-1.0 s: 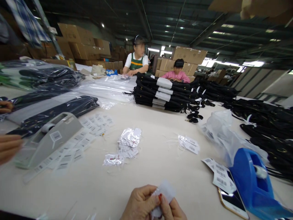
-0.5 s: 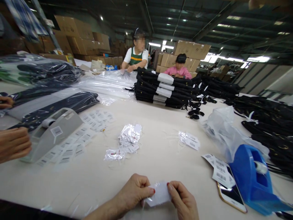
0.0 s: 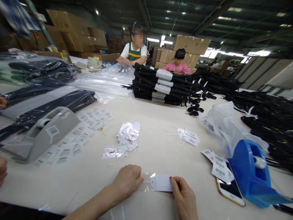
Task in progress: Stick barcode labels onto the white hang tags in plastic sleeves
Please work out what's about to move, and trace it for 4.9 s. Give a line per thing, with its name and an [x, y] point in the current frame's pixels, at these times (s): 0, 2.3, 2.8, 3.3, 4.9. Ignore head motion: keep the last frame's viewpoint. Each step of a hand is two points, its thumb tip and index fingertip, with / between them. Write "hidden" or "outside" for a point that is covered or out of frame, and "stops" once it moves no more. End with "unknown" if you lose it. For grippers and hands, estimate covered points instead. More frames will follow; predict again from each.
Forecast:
short sheet of barcode labels: [221, 169] [167, 201] [165, 201] [165, 205] [152, 156]
left hand: [138, 177]/[137, 182] [168, 209]/[164, 207] [166, 205]/[163, 206] [165, 203]/[160, 199] [81, 209]/[79, 214]

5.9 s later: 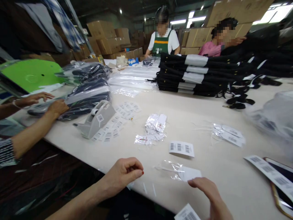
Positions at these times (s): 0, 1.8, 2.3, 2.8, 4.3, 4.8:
barcode label: [188, 214] hidden [196, 178] [194, 177] stops
left hand: [144, 174]/[143, 176] [172, 196]/[185, 188] [181, 182]/[181, 187] [184, 185]/[190, 180] [181, 184]/[189, 178] [181, 184]/[190, 181]

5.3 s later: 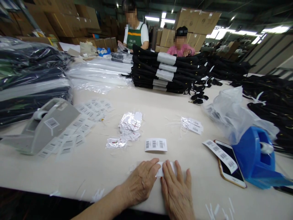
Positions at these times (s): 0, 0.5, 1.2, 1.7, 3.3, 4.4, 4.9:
white hang tag in plastic sleeve: [161, 168] [158, 170] [151, 171] [157, 175] [193, 126] stops
short sheet of barcode labels: [156, 145] [156, 145] [156, 145] [156, 145] [156, 145] [162, 177] [164, 181]
barcode label: [165, 171] [164, 171] [152, 173] [160, 177] [196, 129] hidden hidden
left hand: [154, 177]/[161, 167] [149, 177]/[149, 166] [143, 173]/[145, 166] [154, 182]/[149, 174] [141, 157]/[143, 154] [165, 187]/[164, 179] [167, 186]/[165, 188]
right hand: [166, 181]/[163, 166] [170, 177]/[172, 166] [162, 176]/[163, 165] [167, 172]/[162, 172] unknown

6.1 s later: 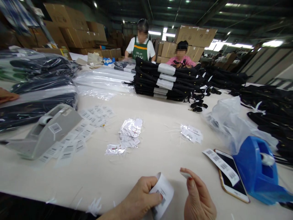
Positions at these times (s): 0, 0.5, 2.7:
short sheet of barcode labels: [162, 194] [155, 168] [152, 168]
barcode label: [185, 175] [179, 205] [166, 216]
left hand: [166, 198]/[163, 198] [157, 170]/[159, 168] [91, 210]/[88, 198]
right hand: [187, 180]/[185, 173] [182, 210]/[189, 183] [166, 211]/[167, 182]

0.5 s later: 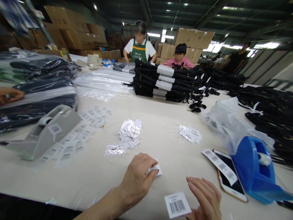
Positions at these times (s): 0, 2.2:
barcode label: [178, 205] [165, 216]
left hand: [156, 170]/[159, 168] [91, 210]/[88, 198]
right hand: [181, 209]/[188, 182] [165, 211]/[166, 182]

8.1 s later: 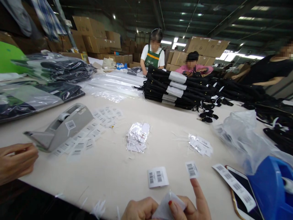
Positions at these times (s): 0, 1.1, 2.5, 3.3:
white hang tag in plastic sleeve: hidden [168, 213] [176, 203] [172, 201]
barcode label: hidden hidden [199, 198] [178, 205]

